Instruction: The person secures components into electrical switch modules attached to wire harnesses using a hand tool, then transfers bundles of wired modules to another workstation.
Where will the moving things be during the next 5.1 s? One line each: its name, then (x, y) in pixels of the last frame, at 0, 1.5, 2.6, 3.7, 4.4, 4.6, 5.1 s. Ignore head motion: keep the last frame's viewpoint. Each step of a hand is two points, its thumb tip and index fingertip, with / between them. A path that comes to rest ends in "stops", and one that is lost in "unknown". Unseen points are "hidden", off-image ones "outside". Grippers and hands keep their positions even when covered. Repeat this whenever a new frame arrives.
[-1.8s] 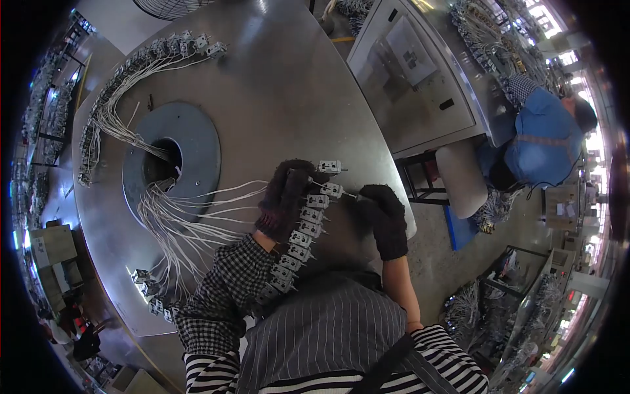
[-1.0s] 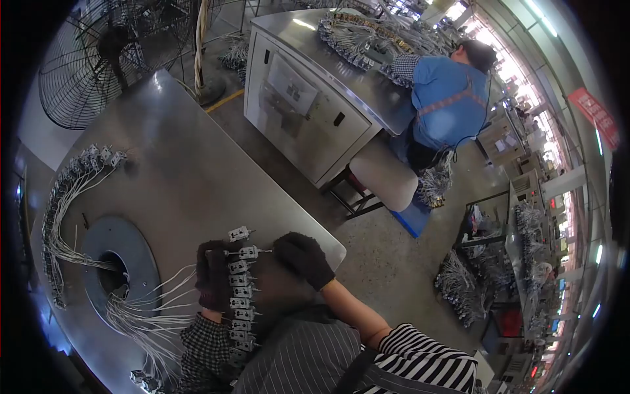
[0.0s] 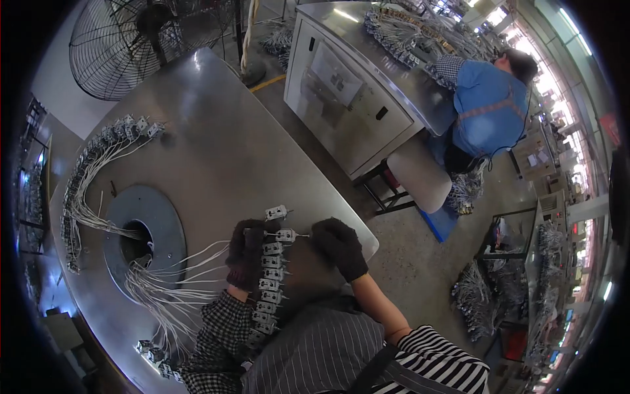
small metal screwdriver: (308, 235) (307, 246) (308, 260) stops
thin metal pin tool: (268, 233) (258, 253) (261, 255) stops
left hand: (254, 230)/(265, 228) (242, 247)/(254, 243) (246, 248)/(261, 245) (245, 250)/(272, 251) (250, 250)/(265, 246) (255, 252)/(266, 248) (254, 253)/(268, 247)
right hand: (319, 233)/(316, 229) (316, 249)/(313, 238) (313, 287)/(315, 265) (313, 275)/(314, 261) (315, 270)/(316, 256) stops

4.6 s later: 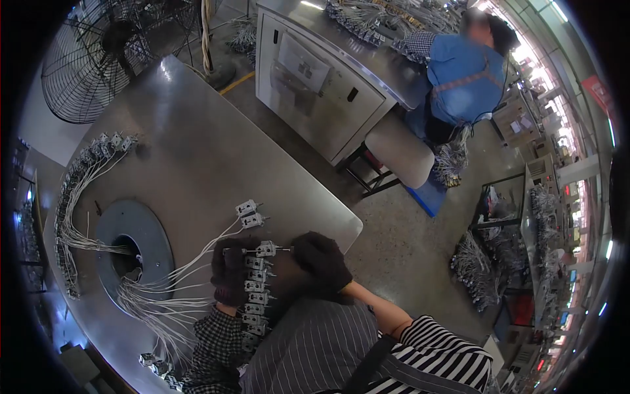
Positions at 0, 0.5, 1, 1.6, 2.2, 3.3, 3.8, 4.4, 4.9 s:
small metal screwdriver: (288, 248) (289, 249) (285, 248) (285, 262) (289, 263) (276, 256) (287, 253) (296, 270) (294, 267)
thin metal pin tool: (247, 250) (243, 250) (242, 251) (244, 265) (247, 264) (248, 267) stops
left hand: (232, 248)/(245, 243) (232, 249)/(246, 241) (225, 248)/(240, 242) (230, 260)/(242, 254) (231, 261)/(242, 254) (238, 265)/(248, 257) stops
right hand: (298, 260)/(295, 249) (298, 255)/(295, 247) (298, 254)/(296, 242) (296, 275)/(294, 261) (295, 272)/(293, 259) (269, 264)/(274, 255) (289, 265)/(289, 251) (307, 282)/(301, 274) (303, 279)/(299, 268)

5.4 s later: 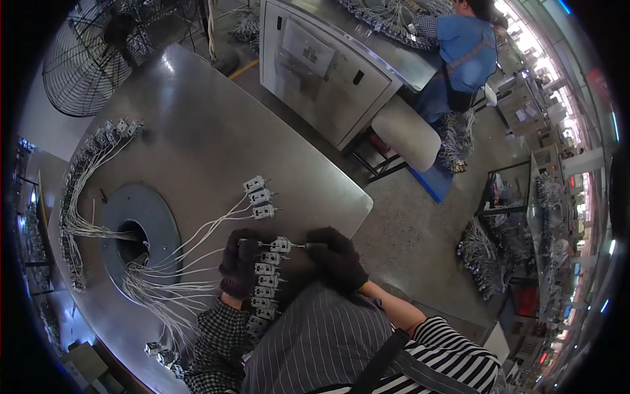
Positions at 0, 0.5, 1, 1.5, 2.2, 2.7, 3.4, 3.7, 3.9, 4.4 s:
small metal screwdriver: (307, 245) (305, 246) (302, 246) (304, 259) (270, 173) (251, 120) (270, 138) (278, 149) (286, 159) (279, 155)
thin metal pin tool: (263, 244) (259, 243) (260, 244) (259, 245) hidden hidden (232, 155) (232, 160) stops
bundle of white-wired switch modules: (265, 270) (265, 271) (269, 271) (270, 271) (265, 276) (244, 186) (255, 193) stops
left hand: (248, 240)/(260, 236) (243, 237)/(256, 233) (253, 242)/(258, 234) (251, 243)/(259, 235) (152, 298)/(160, 289) (159, 257)/(157, 238) (217, 152)/(228, 147) (220, 156)/(229, 153) stops
right hand: (314, 247)/(310, 243) (314, 249)/(310, 244) (313, 251)/(310, 242) (305, 264)/(299, 245) (276, 220)/(268, 207) (240, 130)/(238, 126) (258, 150)/(264, 155) (285, 156)/(282, 144) (297, 160)/(292, 153) (287, 157)/(285, 150)

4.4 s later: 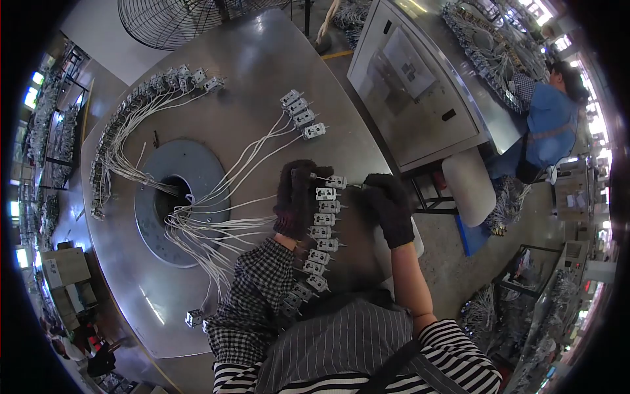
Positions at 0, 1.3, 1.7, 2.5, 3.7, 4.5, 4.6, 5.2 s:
small metal screwdriver: (361, 185) (362, 189) (367, 195) (358, 208) (352, 206) (353, 206) (353, 207) (363, 220)
thin metal pin tool: (316, 176) (318, 180) (312, 191) (313, 202) (314, 204) (311, 201) (310, 201) (310, 217)
left hand: (300, 168)/(311, 164) (303, 173)/(312, 169) (303, 189)/(309, 181) (311, 208)/(309, 191) (302, 199)/(311, 191) (295, 193)/(304, 189) (294, 193)/(304, 189) (297, 211)/(309, 208)
right hand: (369, 191)/(369, 181) (370, 195)/(369, 187) (375, 201)/(373, 192) (367, 212)/(363, 205) (364, 201)/(359, 201) (362, 210)/(359, 202) (362, 211)/(359, 203) (374, 228)/(371, 219)

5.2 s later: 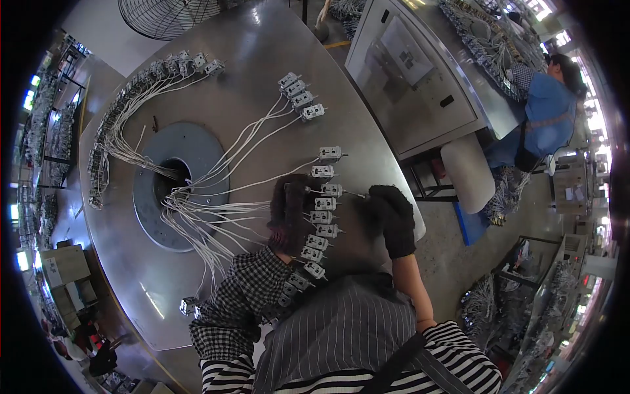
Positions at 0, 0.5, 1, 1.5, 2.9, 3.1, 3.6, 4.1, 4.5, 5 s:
small metal screwdriver: (363, 196) (359, 199) (362, 201) (359, 201) (353, 213) stops
thin metal pin tool: (310, 190) (315, 192) (318, 193) (318, 193) (312, 212) stops
left hand: (297, 184)/(309, 181) (312, 192)/(316, 184) (307, 186)/(318, 184) (305, 184)/(317, 185) (299, 206)/(310, 201) stops
right hand: (374, 203)/(371, 195) (370, 204)/(367, 197) (370, 205)/(368, 197) (372, 201)/(367, 198) (362, 218)/(360, 209) stops

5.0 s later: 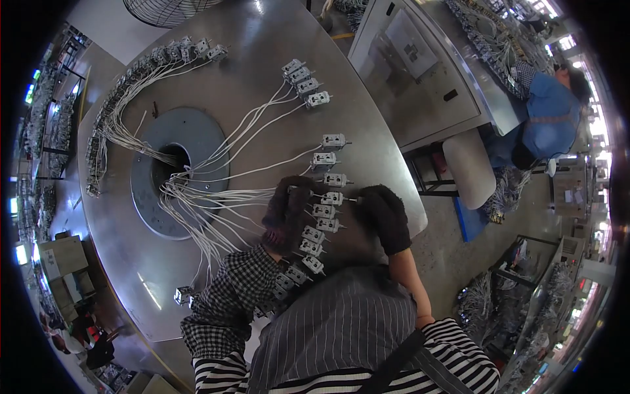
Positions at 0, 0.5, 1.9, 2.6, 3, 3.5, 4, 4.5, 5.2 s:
small metal screwdriver: (357, 200) (359, 199) (356, 202) (360, 218) (354, 218) (355, 219) (355, 219) (356, 220) (363, 226)
thin metal pin tool: (315, 194) (316, 195) (311, 195) (307, 213) (308, 211) (310, 210) (312, 211) (309, 210) (301, 216)
left hand: (302, 189)/(311, 183) (302, 190)/(311, 186) (297, 187)/(308, 184) (296, 209)/(306, 200) (291, 203)/(307, 201) (293, 201)/(311, 200) (298, 204)/(311, 200) (300, 206)/(308, 200) (285, 209)/(298, 203)
right hand: (367, 202)/(363, 195) (367, 199)/(363, 195) (369, 200)/(364, 198) (370, 223)/(368, 215) (365, 222)/(363, 216) (365, 227)/(364, 217) (368, 225)/(363, 220) (364, 234)/(361, 225) (371, 237)/(369, 227)

